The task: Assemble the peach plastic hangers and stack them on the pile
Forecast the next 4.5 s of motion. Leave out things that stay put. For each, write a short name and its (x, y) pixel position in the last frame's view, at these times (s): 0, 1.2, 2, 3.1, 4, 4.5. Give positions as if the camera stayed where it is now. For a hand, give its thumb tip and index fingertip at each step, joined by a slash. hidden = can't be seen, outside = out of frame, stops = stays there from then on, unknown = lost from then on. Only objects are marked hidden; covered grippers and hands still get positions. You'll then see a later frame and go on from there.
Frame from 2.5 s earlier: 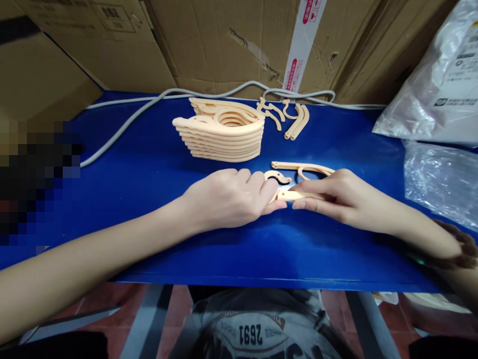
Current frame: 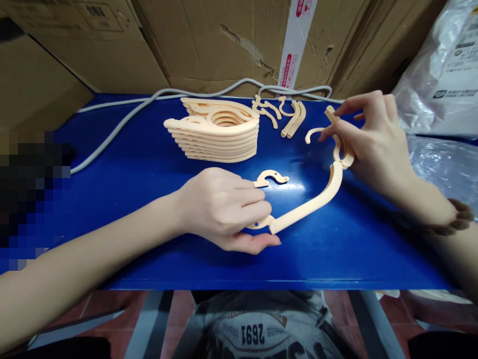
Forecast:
peach plastic folding hanger: (330, 182) (321, 180) (311, 180) (309, 175) (303, 203) (304, 223)
small peach plastic hanger clip: (266, 177) (260, 169) (279, 170) (272, 174) (272, 174) (262, 179)
left hand: (278, 238)/(244, 221) (262, 196)/(271, 202) (269, 188)/(283, 185) (273, 200)/(285, 191) (278, 207)/(287, 206) (281, 238)/(281, 236)
right hand: (323, 135)/(321, 134) (323, 151)/(301, 145) (316, 150)/(306, 148) (314, 152)/(308, 152) (302, 188)/(292, 196) (291, 181)/(280, 172)

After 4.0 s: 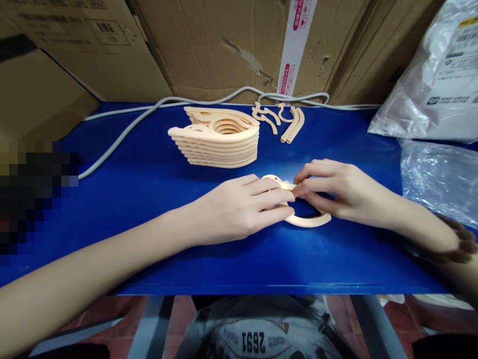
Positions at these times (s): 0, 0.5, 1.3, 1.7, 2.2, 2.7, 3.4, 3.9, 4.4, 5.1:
peach plastic folding hanger: (302, 207) (304, 227) (296, 219) (293, 214) (281, 209) (276, 184) (269, 189) (269, 191) (271, 190) (273, 179)
small peach plastic hanger clip: (269, 178) (262, 184) (336, 166) (341, 172) (314, 187) (307, 186) (321, 167) (304, 174) (306, 181) (312, 166)
left hand: (278, 212)/(287, 211) (282, 242)/(282, 240) (282, 223)/(283, 225) (281, 207)/(280, 204) (278, 200)/(275, 187) (276, 200)/(271, 187) (282, 212)/(274, 188) (277, 219)/(286, 206) (278, 218)/(288, 213) (282, 201)/(283, 198)
right hand: (301, 193)/(292, 200) (290, 185)/(279, 177) (330, 136)/(324, 139) (311, 164)/(306, 170) (304, 189)/(290, 184) (294, 189)/(293, 186) (312, 172)/(308, 173) (300, 176)/(288, 170) (296, 182)/(294, 186) (305, 167)/(313, 180)

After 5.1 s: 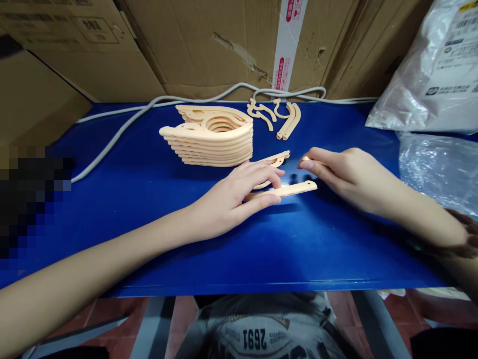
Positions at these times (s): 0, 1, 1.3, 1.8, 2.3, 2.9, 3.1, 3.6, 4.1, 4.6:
small peach plastic hanger clip: (308, 162) (314, 175) (314, 175) (316, 175) (315, 176) (306, 181) (306, 182) (311, 177) stops
right hand: (301, 163)/(311, 176) (294, 182)/(318, 195) (293, 182)/(317, 195) (295, 180)/(317, 196) (293, 180)/(319, 193) (289, 187)/(311, 195) (290, 188)/(312, 195) (290, 187)/(314, 191) (290, 186)/(315, 188) (291, 185)/(318, 191)

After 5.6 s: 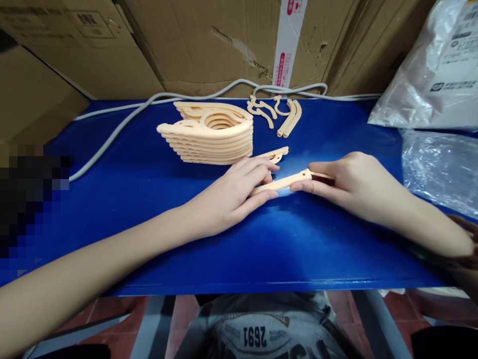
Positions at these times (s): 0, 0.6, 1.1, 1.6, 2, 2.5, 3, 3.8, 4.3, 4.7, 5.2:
peach plastic folding hanger: (270, 176) (270, 177) (272, 176) (274, 177) (279, 187) (278, 193) (276, 193) (263, 195) stops
small peach plastic hanger clip: (320, 176) (316, 177) (316, 178) (317, 181) (327, 199) (320, 204) (295, 184) (319, 204) (317, 219) (309, 217) (294, 211)
left hand: (277, 192)/(270, 195) (276, 193)/(272, 195) (277, 195)/(276, 194) (275, 190)/(277, 193) (282, 206)/(279, 206) (282, 216)/(271, 218) (282, 217)/(272, 216) (282, 216)/(285, 185) (283, 218)/(285, 180) (282, 230)/(283, 176) (282, 238)/(287, 176)
right hand: (293, 178)/(325, 189) (291, 184)/(322, 191) (292, 187)/(323, 192) (296, 187)/(326, 192) (298, 219)/(328, 202) (296, 219)/(296, 202) (289, 201)/(293, 201) (285, 219)/(308, 225) (289, 197)/(313, 204) (288, 198)/(297, 200) (287, 214)/(286, 214)

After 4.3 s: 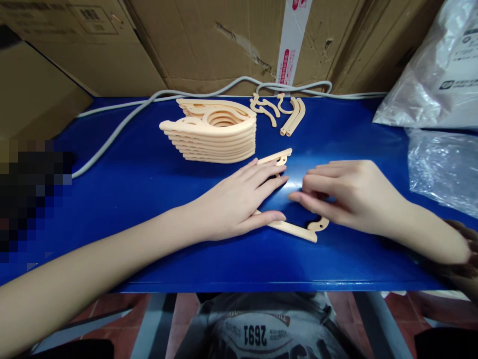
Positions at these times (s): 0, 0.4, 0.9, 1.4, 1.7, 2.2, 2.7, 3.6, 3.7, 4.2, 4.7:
small peach plastic hanger clip: (320, 219) (312, 217) (297, 211) (297, 208) (298, 206) (298, 207) (299, 209) (298, 202) stops
left hand: (286, 218)/(288, 180) (285, 230)/(286, 175) (285, 238)/(290, 176) (286, 242)/(291, 180) (286, 236)/(293, 192) (286, 235)/(294, 193) (286, 239)/(295, 190) (287, 237)/(297, 156) (287, 236)/(299, 159) (284, 229)/(300, 204) (284, 223)/(283, 216)
right hand: (292, 197)/(316, 204) (291, 198)/(300, 200) (290, 214)/(289, 214) (291, 191)/(283, 181) (293, 187)/(285, 178) (294, 184)/(279, 169) (299, 177)/(289, 173) (298, 179)/(288, 165) (298, 177)/(288, 164) (303, 171)/(292, 161) (304, 182)/(294, 179)

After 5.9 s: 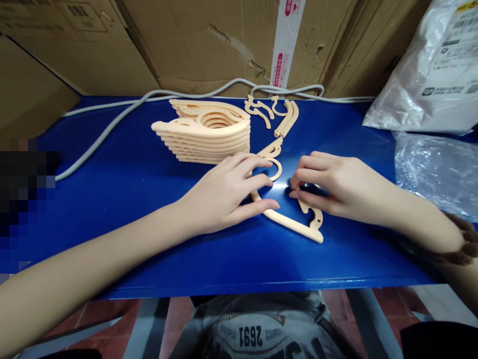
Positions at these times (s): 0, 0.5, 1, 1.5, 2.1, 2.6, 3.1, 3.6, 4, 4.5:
peach plastic folding hanger: (267, 189) (269, 187) (269, 186) (270, 185) (283, 193) (283, 184) (290, 167) (289, 171) (290, 177) (289, 179)
small peach plastic hanger clip: (308, 206) (295, 209) (294, 195) (292, 184) (272, 196) (268, 192) (269, 181) (269, 185) (269, 190) (269, 195)
left hand: (277, 205)/(270, 188) (275, 195)/(275, 172) (278, 213)/(282, 170) (271, 205)/(281, 166) (268, 208)/(282, 163) (274, 205)/(280, 146) (274, 196)/(279, 144) (281, 215)/(289, 144) (279, 208)/(289, 153) (286, 216)/(288, 154)
right hand: (293, 193)/(296, 195) (284, 225)/(284, 212) (296, 205)/(291, 209) (293, 192)/(302, 189) (290, 201)/(281, 191) (296, 164)/(308, 169) (304, 161)/(307, 174) (301, 168)/(306, 179) (299, 165)/(306, 180) (297, 169)/(317, 183)

